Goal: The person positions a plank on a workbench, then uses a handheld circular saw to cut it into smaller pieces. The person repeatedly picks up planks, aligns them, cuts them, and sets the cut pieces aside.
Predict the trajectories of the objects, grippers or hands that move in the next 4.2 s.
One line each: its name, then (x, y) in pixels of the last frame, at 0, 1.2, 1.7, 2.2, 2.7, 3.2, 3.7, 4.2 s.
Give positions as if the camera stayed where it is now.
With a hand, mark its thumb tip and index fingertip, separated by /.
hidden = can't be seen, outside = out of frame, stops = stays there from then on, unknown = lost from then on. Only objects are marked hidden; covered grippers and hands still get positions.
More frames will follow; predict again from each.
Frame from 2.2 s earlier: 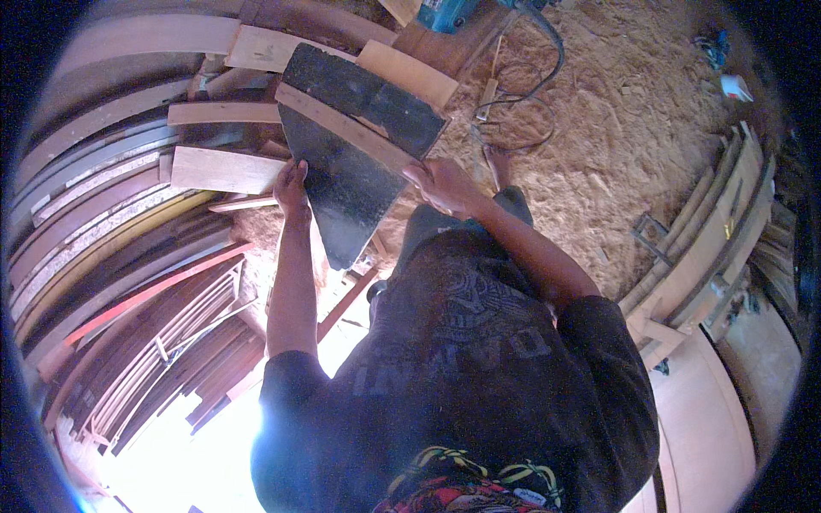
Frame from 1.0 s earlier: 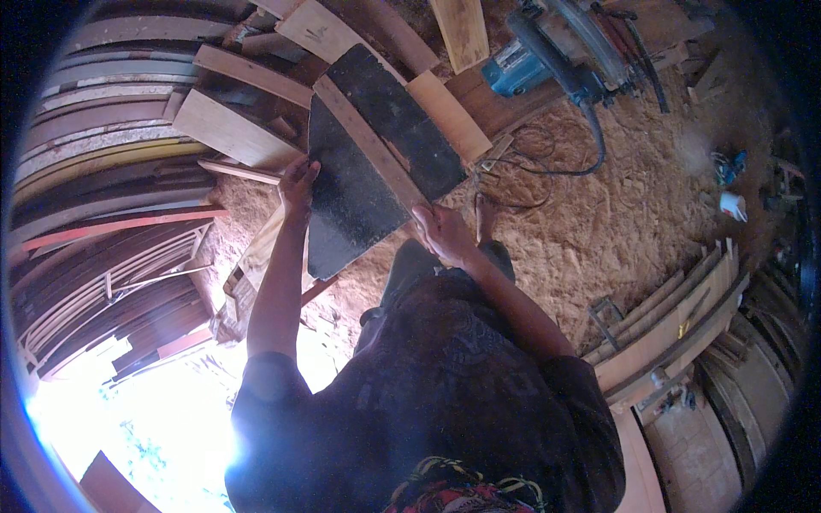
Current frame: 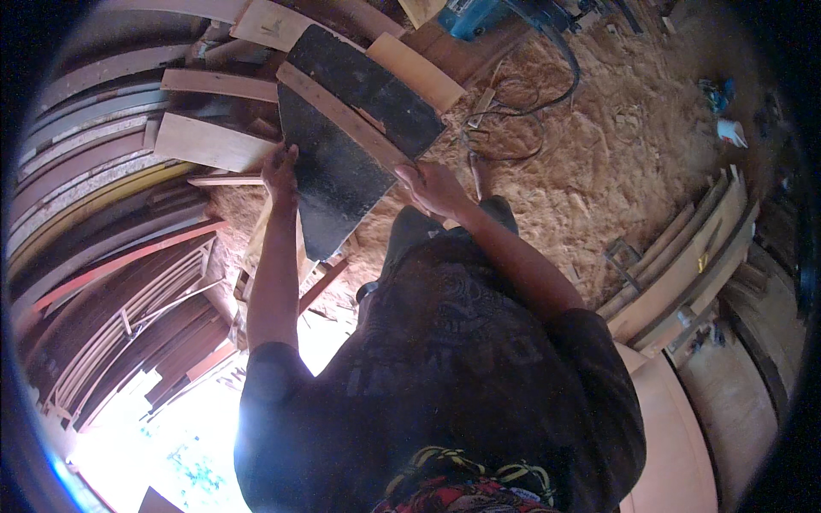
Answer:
left hand: (293, 147)/(288, 140) (295, 147)/(287, 141) (295, 147)/(287, 141) (296, 147)/(286, 141) (357, 158)/(310, 124) (366, 164)/(310, 125) (363, 161)/(307, 122) (307, 148)/(288, 142)

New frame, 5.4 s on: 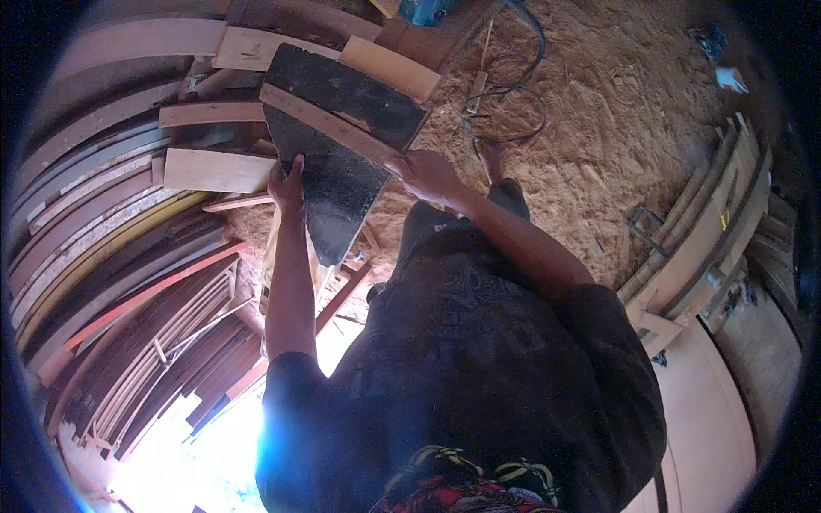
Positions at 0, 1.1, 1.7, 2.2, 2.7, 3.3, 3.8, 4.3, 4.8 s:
blue handheld circular saw: (430, 9) (430, 9) (430, 9) (430, 9) (430, 9) (430, 9) outside (458, 131) (424, 165)
left hand: (300, 153)/(292, 151) (308, 157)/(295, 157) (370, 164)/(307, 142) (379, 169)/(307, 144) stops
right hand: (387, 163)/(402, 170) (393, 167)/(409, 174) (401, 162)/(415, 181) (405, 171)/(418, 184) (403, 165)/(415, 182) (430, 59)/(444, 37) outside (497, 157)/(501, 131) (425, 215)/(433, 187)

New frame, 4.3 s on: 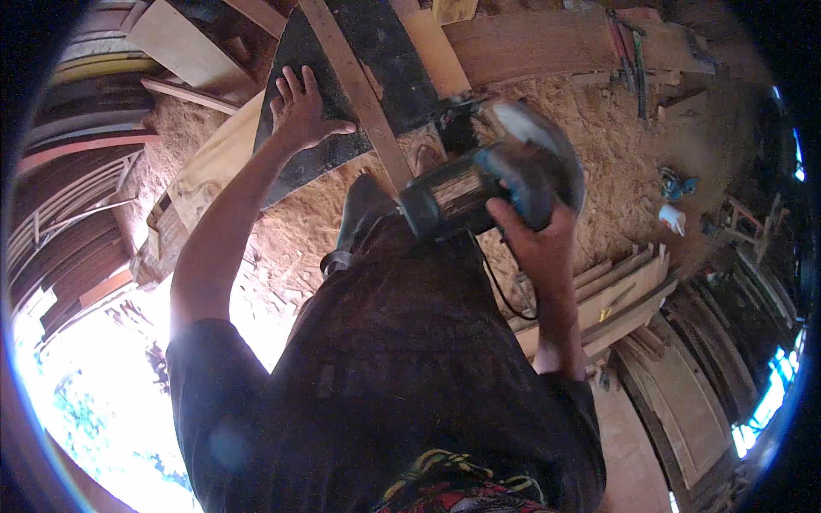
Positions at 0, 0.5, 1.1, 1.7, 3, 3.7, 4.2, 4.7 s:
blue handheld circular saw: (507, 173) (436, 175) (418, 149) (411, 128) (517, 190) (506, 187) (450, 186) (430, 168)
left hand: (354, 130)/(304, 68) (348, 132)/(298, 68) (323, 133)/(281, 72) (294, 129)/(273, 77) unknown
right hand: (496, 199)/(508, 179) (399, 211)/(416, 188) (365, 201)/(377, 178) (354, 185)/(366, 160) (492, 215)/(502, 201) (479, 216)/(488, 200) (419, 226)/(434, 201) (383, 214)/(398, 184)

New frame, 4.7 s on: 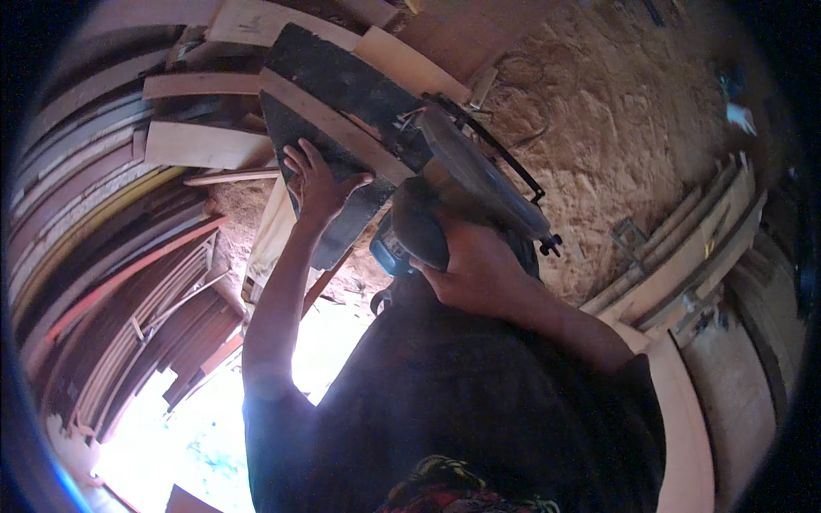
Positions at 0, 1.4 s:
blue handheld circular saw: (446, 195) (403, 164)
left hand: (371, 177)/(297, 140) (334, 177)/(293, 148)
right hand: (419, 257)/(425, 220) (374, 242)/(379, 201)

